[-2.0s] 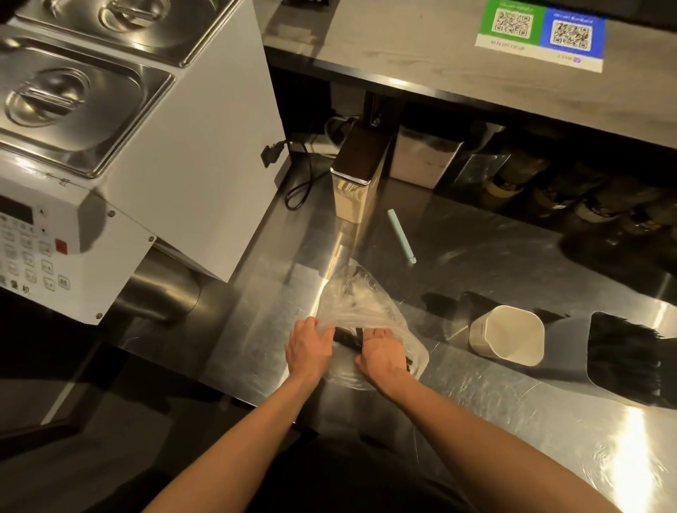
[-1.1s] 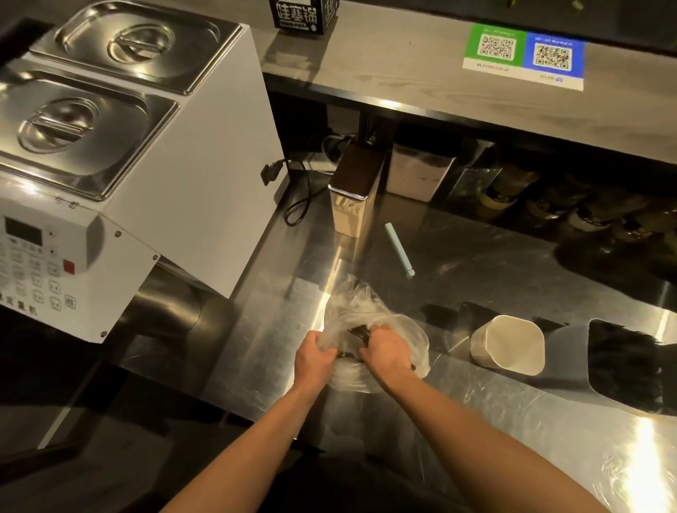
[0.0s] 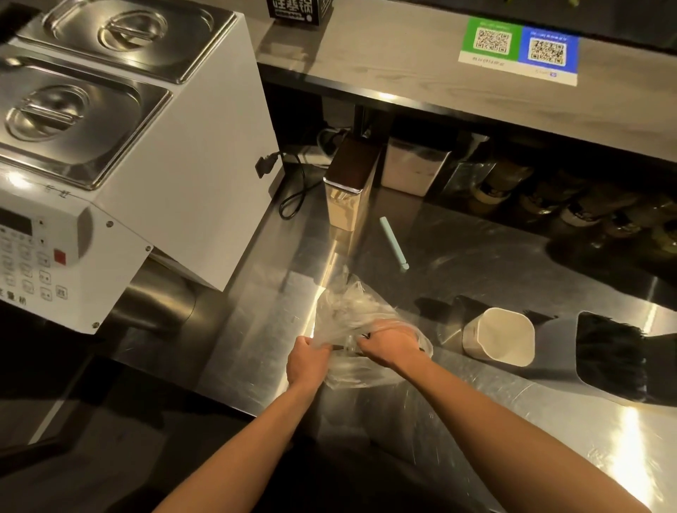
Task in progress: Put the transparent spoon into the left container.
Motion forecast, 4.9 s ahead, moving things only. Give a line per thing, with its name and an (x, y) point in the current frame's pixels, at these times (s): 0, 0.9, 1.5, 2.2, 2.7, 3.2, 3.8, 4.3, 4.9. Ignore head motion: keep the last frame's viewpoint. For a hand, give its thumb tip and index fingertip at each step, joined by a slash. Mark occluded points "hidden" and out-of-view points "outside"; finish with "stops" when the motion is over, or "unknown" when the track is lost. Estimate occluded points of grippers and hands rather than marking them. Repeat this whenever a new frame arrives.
clear plastic bag: (362, 330) (368, 339) (370, 342) (373, 347) (382, 351) (394, 346) (386, 327) (379, 329) (379, 325)
bunch of black plastic cutlery: (365, 338) (372, 356) (375, 357) (386, 348) (408, 357) (402, 337) (401, 305) (388, 304) (390, 299)
left hand: (328, 341)/(319, 346) (333, 345)/(326, 344) (337, 349)/(329, 347) (337, 344)/(330, 344) (353, 336)/(332, 321) (355, 295)/(359, 296) (360, 316)/(336, 290) (353, 316)/(341, 308) (360, 300)/(351, 310)
right hand: (362, 332)/(367, 333) (377, 357)/(377, 352) (380, 364)/(380, 357) (382, 348)/(376, 342) (392, 359)/(392, 361) (405, 347)/(409, 342) (400, 315)/(401, 313) (399, 318)/(394, 312) (390, 321)/(386, 319)

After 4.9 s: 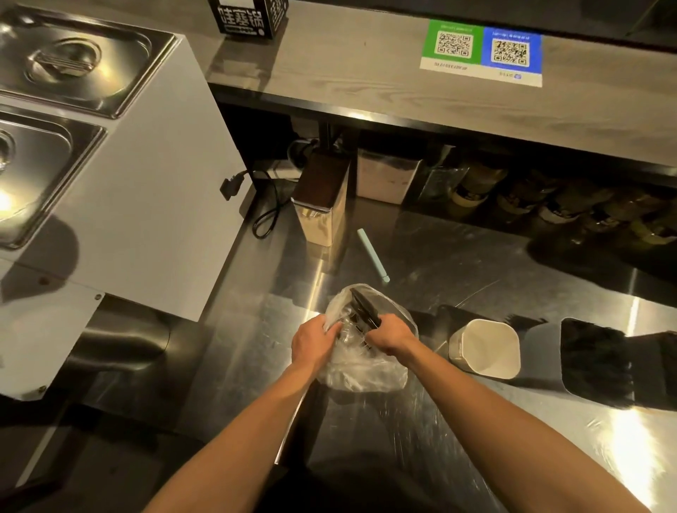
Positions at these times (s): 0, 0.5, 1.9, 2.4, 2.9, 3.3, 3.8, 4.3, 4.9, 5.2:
bunch of black plastic cutlery: (371, 316) (372, 329) (359, 325) (365, 325) (371, 330) (379, 329) (381, 325) (380, 318) (372, 311) (374, 312)
left hand: (340, 320)/(332, 331) (330, 328)/(330, 327) (327, 329)/(333, 330) (335, 331)/(338, 333) (336, 323)/(343, 331) (332, 332)/(333, 327) (357, 329)/(346, 321) (358, 322)/(346, 323) (358, 334)/(345, 330) (351, 328)/(346, 323)
right hand: (372, 340)/(369, 338) (365, 341)/(360, 336) (349, 339)/(349, 339) (354, 342)/(353, 337) (357, 344)/(357, 335) (354, 336)/(358, 342) (357, 307)/(356, 329) (355, 327)/(362, 323) (369, 328)/(374, 322) (375, 327)/(378, 323)

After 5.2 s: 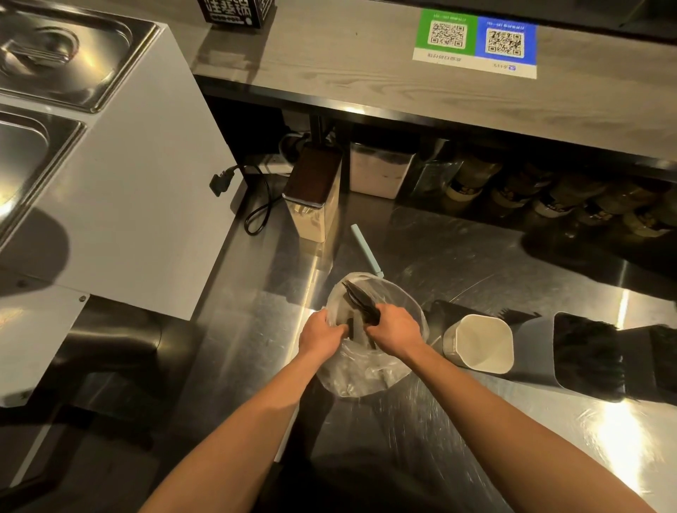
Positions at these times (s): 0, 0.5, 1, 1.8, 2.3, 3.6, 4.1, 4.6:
clear plastic bag: (368, 341) (367, 343) (365, 338) (363, 342) (365, 350) (342, 358) (343, 359) (348, 362)
bunch of black plastic cutlery: (368, 309) (366, 309) (363, 305) (359, 309) (360, 316) (361, 325) (363, 313) (365, 308)
left hand: (345, 325)/(340, 320) (346, 321)/(342, 319) (346, 319)/(345, 322) (337, 314)/(334, 324) (343, 317)/(334, 301) (317, 307)/(327, 305) (329, 294)/(338, 291) (333, 292)/(334, 298)
right hand: (369, 324)/(372, 320) (363, 331)/(362, 331) (345, 319)/(363, 317) (351, 330)/(358, 335) (356, 337)/(361, 344) (356, 342)/(357, 338) (357, 329)/(352, 331) (354, 318)/(347, 318)

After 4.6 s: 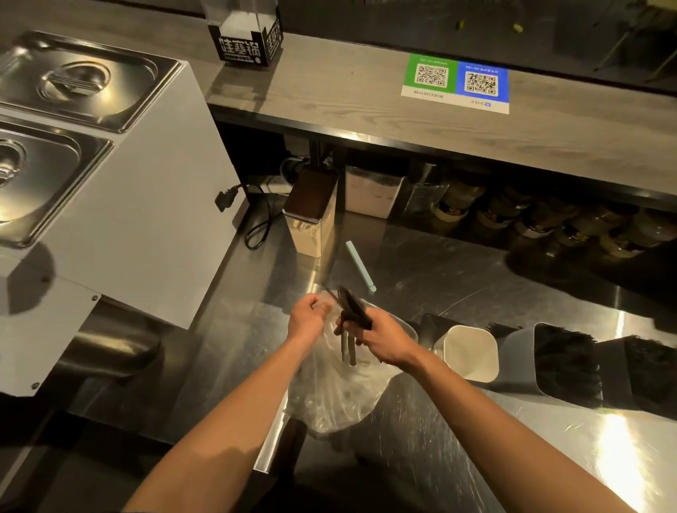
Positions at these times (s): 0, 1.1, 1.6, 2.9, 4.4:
clear plastic bag: (341, 370) (359, 353) stops
bunch of black plastic cutlery: (357, 315) (504, 296) (552, 298) outside outside
left hand: (327, 302)/(328, 308) (451, 300)/(457, 315) (536, 345)/(517, 338) (654, 337)/(644, 339) outside
right hand: (346, 324)/(340, 325) (477, 276)/(472, 283) (542, 304)/(543, 306) (664, 339)/(642, 354) outside

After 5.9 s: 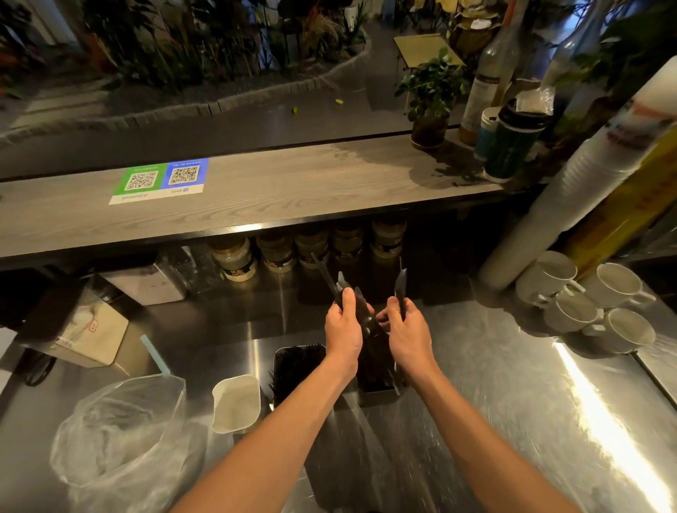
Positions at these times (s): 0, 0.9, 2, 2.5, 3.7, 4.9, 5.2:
bunch of black plastic cutlery: (398, 317) (374, 291) (375, 296) (373, 321) hidden hidden hidden
black plastic fork: hidden hidden (397, 302) (402, 313) (341, 319) hidden hidden
left hand: (347, 289)/(366, 303) (390, 286)/(384, 293) (392, 287)/(394, 294) (390, 323)/(383, 327) (329, 343)/(334, 341) (275, 392)/(276, 372) (221, 397)/(219, 378)
right hand: (393, 296)/(380, 310) (393, 288)/(382, 295) (387, 304)/(384, 308) (394, 314)/(394, 319) (332, 318)/(333, 314) (285, 394)/(291, 356) (211, 402)/(216, 380)

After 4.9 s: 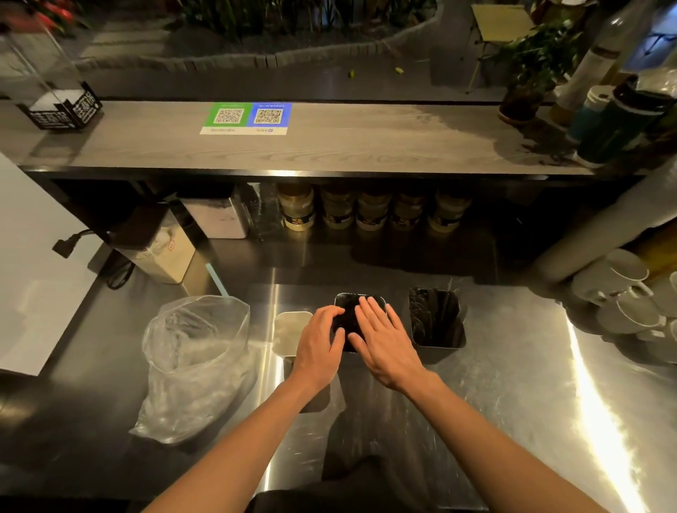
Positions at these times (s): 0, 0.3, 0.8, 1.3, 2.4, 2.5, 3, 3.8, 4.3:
clear plastic bag: (193, 365) (193, 365) (199, 359) (210, 378) (205, 364) (203, 362) (207, 360) (216, 368) (216, 363)
left hand: (340, 328)/(342, 311) (292, 322)/(290, 305) (180, 336)/(136, 315) (164, 380)/(167, 383) (164, 360)/(172, 350) (162, 353)/(172, 349) (163, 353)/(176, 350) (171, 363)/(182, 363) (196, 379)/(205, 359)
right hand: (351, 330)/(357, 299) (291, 321)/(291, 306) (193, 338)/(196, 330) (191, 395)/(211, 382) (213, 365)/(219, 354) (207, 355)/(217, 362) (208, 342)/(199, 349) (219, 354)/(219, 352) (219, 360)/(226, 335)

